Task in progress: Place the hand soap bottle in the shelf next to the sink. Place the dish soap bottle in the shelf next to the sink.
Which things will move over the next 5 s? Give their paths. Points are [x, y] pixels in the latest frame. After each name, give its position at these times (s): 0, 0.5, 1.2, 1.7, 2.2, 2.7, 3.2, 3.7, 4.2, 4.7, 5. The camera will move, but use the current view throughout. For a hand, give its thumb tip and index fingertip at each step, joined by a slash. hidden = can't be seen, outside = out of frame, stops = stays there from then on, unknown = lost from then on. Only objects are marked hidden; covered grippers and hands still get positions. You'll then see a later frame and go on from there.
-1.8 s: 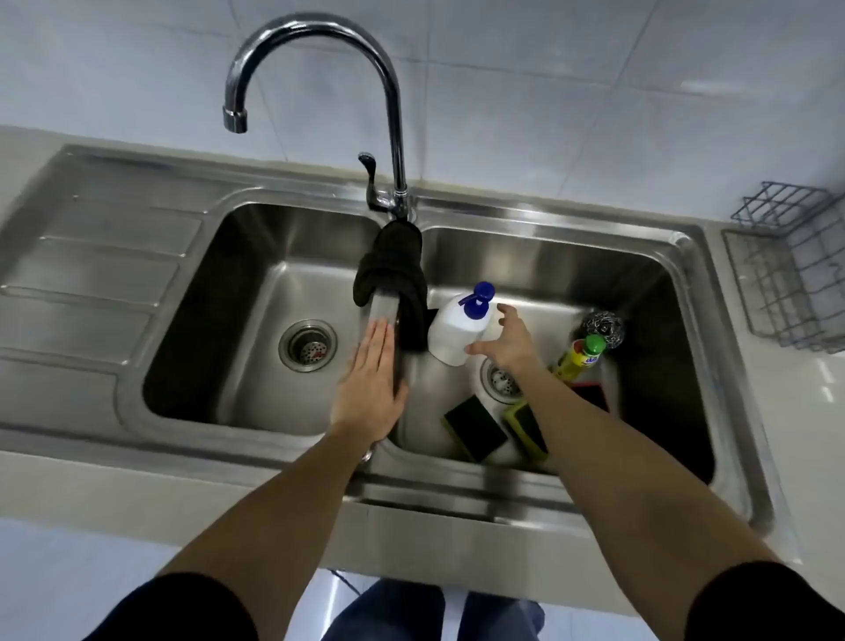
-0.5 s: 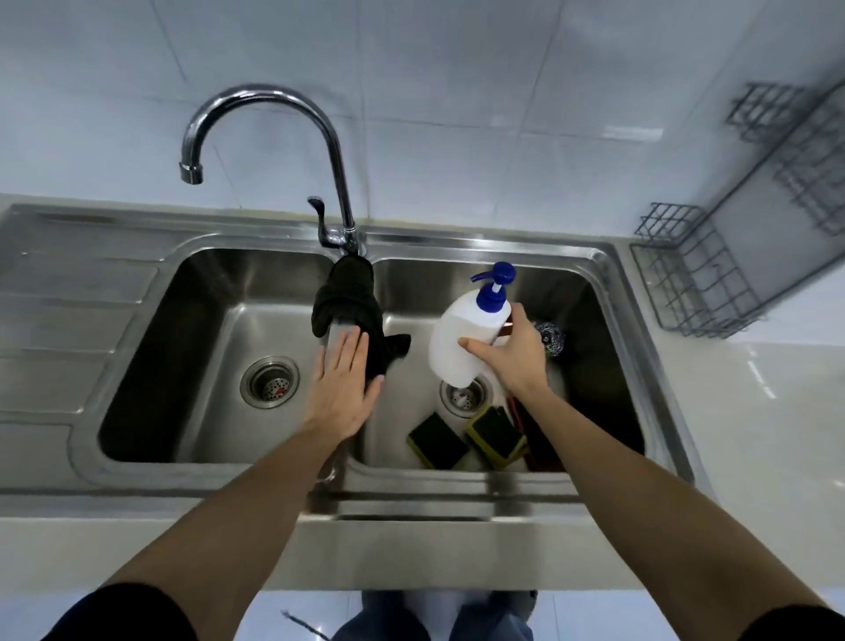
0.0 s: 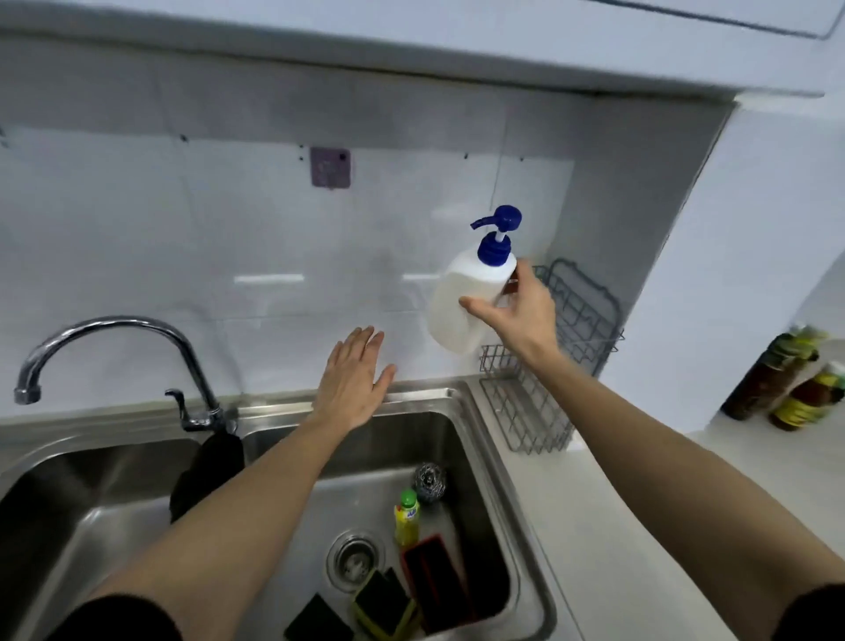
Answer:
white hand soap bottle with blue pump: [471, 289] [559, 228] [549, 249] [547, 248] [545, 243] [546, 243] [549, 244] [561, 238] stops
yellow dish soap bottle with green cap: [407, 519] [407, 519] [407, 519] [407, 519] [407, 519] [407, 519] [407, 519] [407, 519] [408, 512] [409, 515] [409, 496]
left hand: [392, 363]/[378, 331] [546, 315]/[525, 287] [550, 315]/[529, 291] [550, 316]/[529, 293] [548, 315]/[528, 292] [548, 316]/[528, 292] [537, 323]/[519, 299] [346, 455]/[327, 432] [235, 580]/[215, 530] [234, 579]/[220, 531] [237, 568]/[220, 523]
right hand: [462, 300]/[495, 266] [546, 236]/[580, 213] [531, 244]/[568, 230] [534, 283]/[556, 260] [531, 278]/[551, 257] [532, 277]/[552, 257] [542, 273]/[561, 267] [434, 393]/[438, 378] [398, 528]/[415, 491] [398, 524]/[413, 496] [399, 510]/[411, 484]

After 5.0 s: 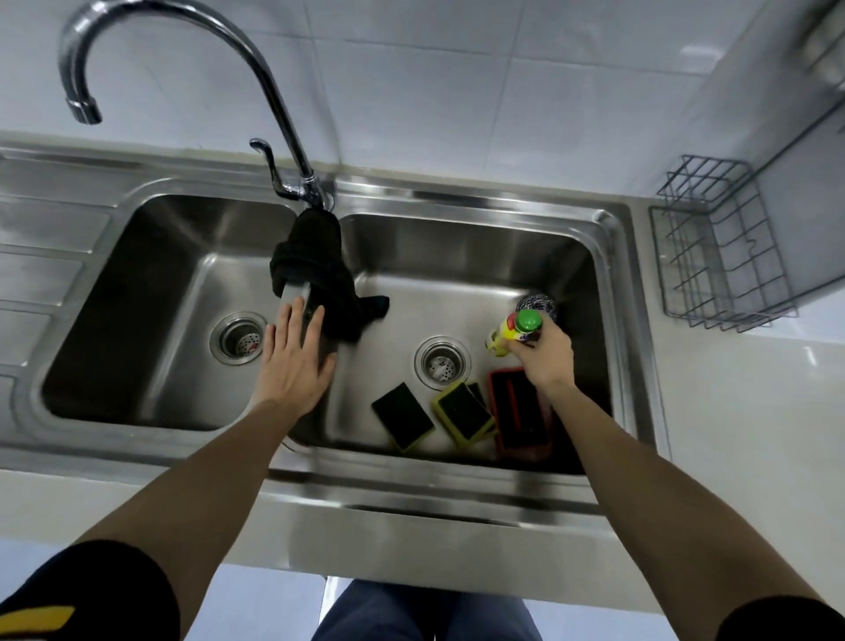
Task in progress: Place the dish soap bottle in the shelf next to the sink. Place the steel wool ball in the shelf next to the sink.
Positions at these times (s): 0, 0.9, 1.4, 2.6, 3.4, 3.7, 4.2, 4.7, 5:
yellow dish soap bottle with green cap: [515, 330] outside outside outside stops
steel wool ball: [537, 307] [537, 307] [537, 307] [537, 307] [537, 307] [526, 314] [522, 332] [522, 306] [598, 212]
left hand: [332, 354]/[315, 308] outside outside [658, 188]/[639, 143] [333, 349]/[303, 307] [339, 346]/[301, 306] [339, 345]/[300, 306] [340, 340]/[304, 303] [417, 276]/[389, 232]
right hand: [502, 344]/[521, 319] outside outside outside [537, 327]/[547, 296] [524, 325]/[548, 292] [511, 337]/[542, 322] [523, 301]/[527, 296] [627, 210]/[607, 203]

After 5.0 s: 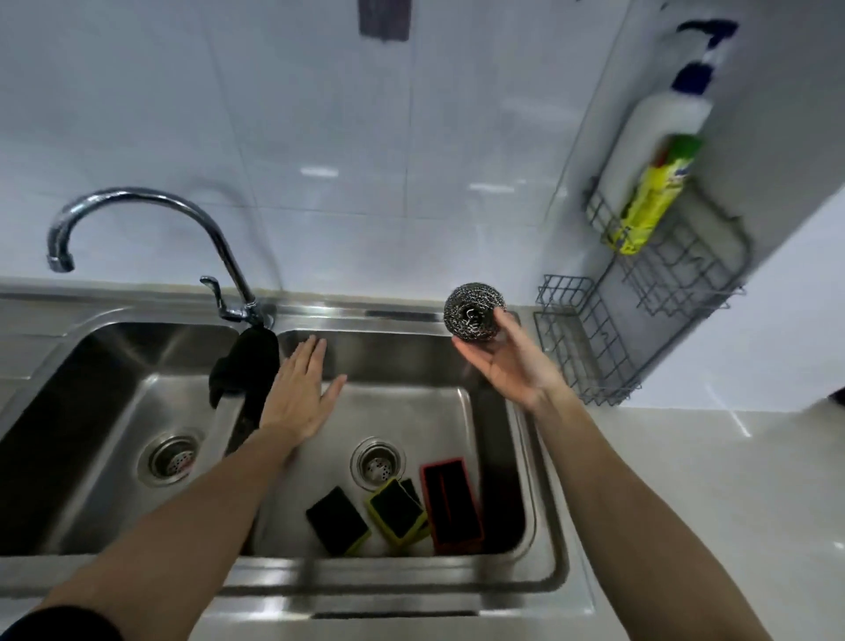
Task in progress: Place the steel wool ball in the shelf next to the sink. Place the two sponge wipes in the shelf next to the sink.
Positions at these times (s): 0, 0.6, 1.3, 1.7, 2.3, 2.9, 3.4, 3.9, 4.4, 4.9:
steel wool ball: [474, 312] [747, 197] [700, 245] [691, 246] [689, 249] stops
left hand: [342, 369]/[320, 334] [636, 262]/[625, 214] [692, 273]/[661, 230] [688, 276]/[658, 233] [687, 284]/[657, 237] [685, 283]/[659, 237] [609, 283]/[592, 244] [362, 377]/[350, 350] [248, 478]/[224, 428] [248, 473]/[222, 425]
right hand: [490, 309]/[480, 305] [722, 217]/[774, 167] [691, 259]/[709, 216] [683, 255]/[711, 225] [678, 266]/[704, 225] [671, 270]/[702, 229] [705, 230]/[709, 200] [468, 367]/[465, 353] [389, 497]/[411, 473] [384, 502]/[421, 474]

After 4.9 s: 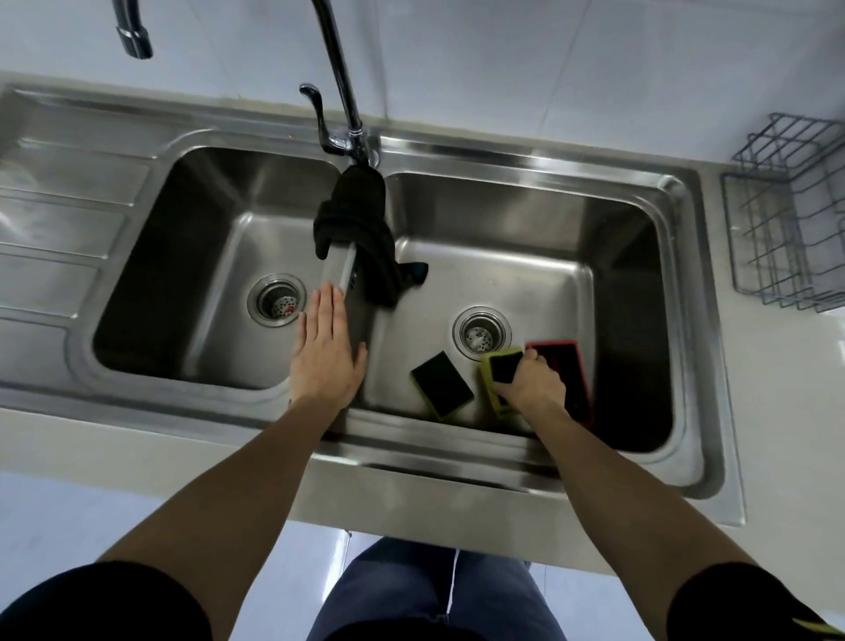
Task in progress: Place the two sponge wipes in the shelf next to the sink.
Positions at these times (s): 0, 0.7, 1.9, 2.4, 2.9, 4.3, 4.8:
stacked pair of yellow-green sponges: [502, 377] [504, 384] [776, 220] [820, 181] [781, 173] [791, 166] [788, 182]
left hand: [361, 342]/[332, 290] [360, 340]/[332, 290] [635, 251]/[621, 197] [812, 252]/[794, 201] [809, 246]/[796, 196] [772, 235]/[758, 182] [424, 311]/[408, 271]
right hand: [491, 384]/[530, 361] [503, 377]/[518, 376] [809, 220]/[815, 201] outside [829, 152]/[820, 164] [824, 169]/[807, 151] [530, 324]/[527, 314]

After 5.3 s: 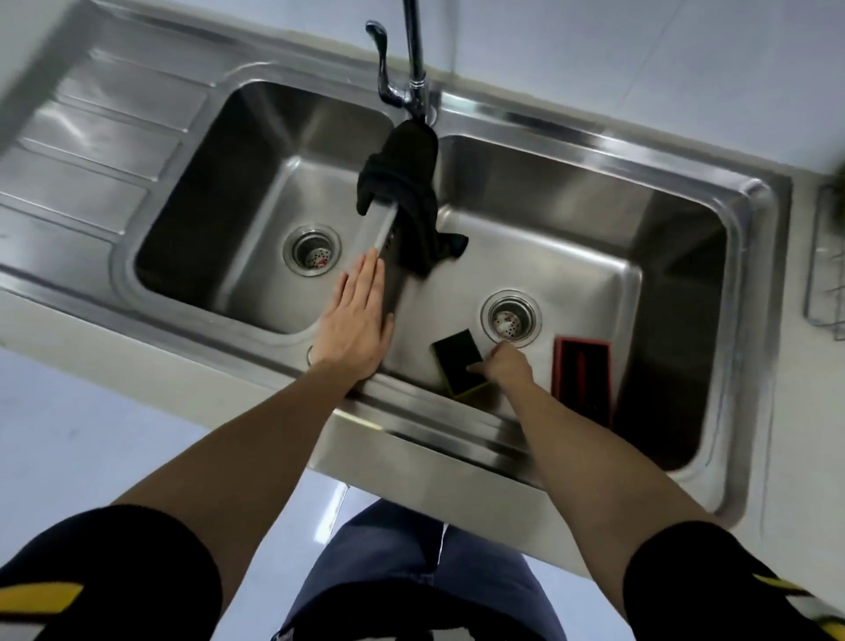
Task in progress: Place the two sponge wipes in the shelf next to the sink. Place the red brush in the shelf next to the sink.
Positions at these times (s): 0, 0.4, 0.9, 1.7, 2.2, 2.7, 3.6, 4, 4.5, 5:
yellow-green sponge: [459, 362] [456, 363] [471, 348] outside outside outside outside stops
red and black scrub brush: [582, 379] [582, 379] [582, 379] [582, 379] [582, 379] [582, 379] [582, 379] [582, 379] [576, 381] [726, 297]
left hand: [389, 313]/[374, 262] [388, 312]/[373, 261] [388, 310]/[379, 258] outside outside outside [536, 292]/[528, 248] [393, 321]/[380, 271] [397, 318]/[383, 268] [532, 300]/[524, 248]
right hand: [466, 369]/[493, 359] [466, 377]/[488, 369] [485, 365]/[503, 356] outside unknown

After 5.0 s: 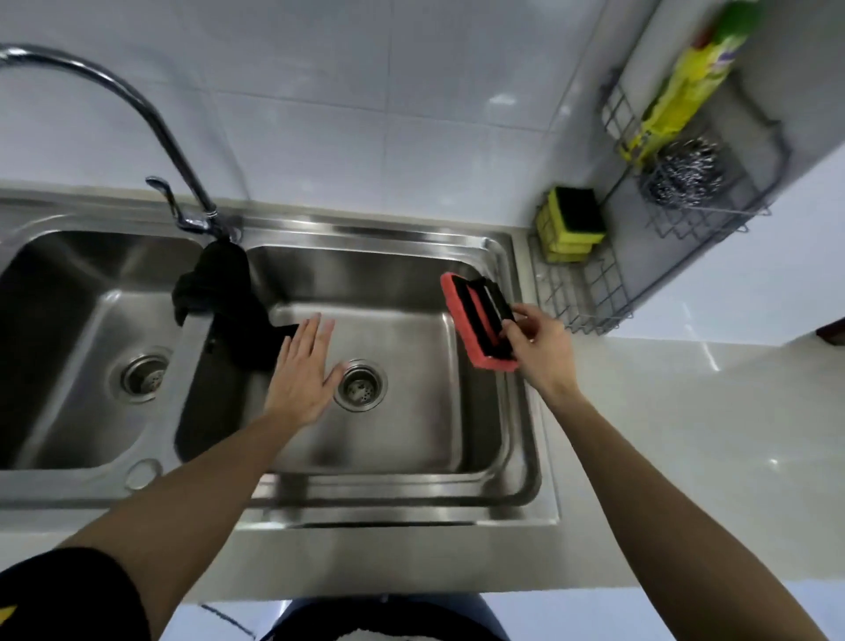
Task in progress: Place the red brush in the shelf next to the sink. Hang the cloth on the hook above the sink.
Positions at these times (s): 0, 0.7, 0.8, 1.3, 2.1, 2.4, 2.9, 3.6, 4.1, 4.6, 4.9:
red and black scrub brush: [481, 321] [590, 283] [585, 282] [573, 287] [569, 290] [578, 292] stops
black cloth: [224, 299] [224, 299] [224, 299] [224, 299] [224, 299] [224, 299] [224, 299] [229, 293] [230, 320] [234, 280] [242, 290]
left hand: [342, 361]/[326, 322] [571, 325]/[562, 284] [571, 325]/[562, 284] [571, 322]/[565, 281] [554, 314]/[551, 273] [427, 302]/[409, 270] [177, 299]/[156, 296] [191, 267]/[198, 279] [204, 248]/[211, 251] [222, 195]/[239, 187] [192, 166]/[201, 156]
right hand: [508, 324]/[509, 309] [609, 260]/[603, 251] [605, 259]/[600, 250] [588, 281]/[597, 262] [590, 280]/[594, 265] [507, 286]/[506, 274] [276, 317]/[278, 305] [225, 324]/[240, 303] [220, 353]/[247, 345] [251, 295]/[263, 272] [291, 250]/[288, 265]

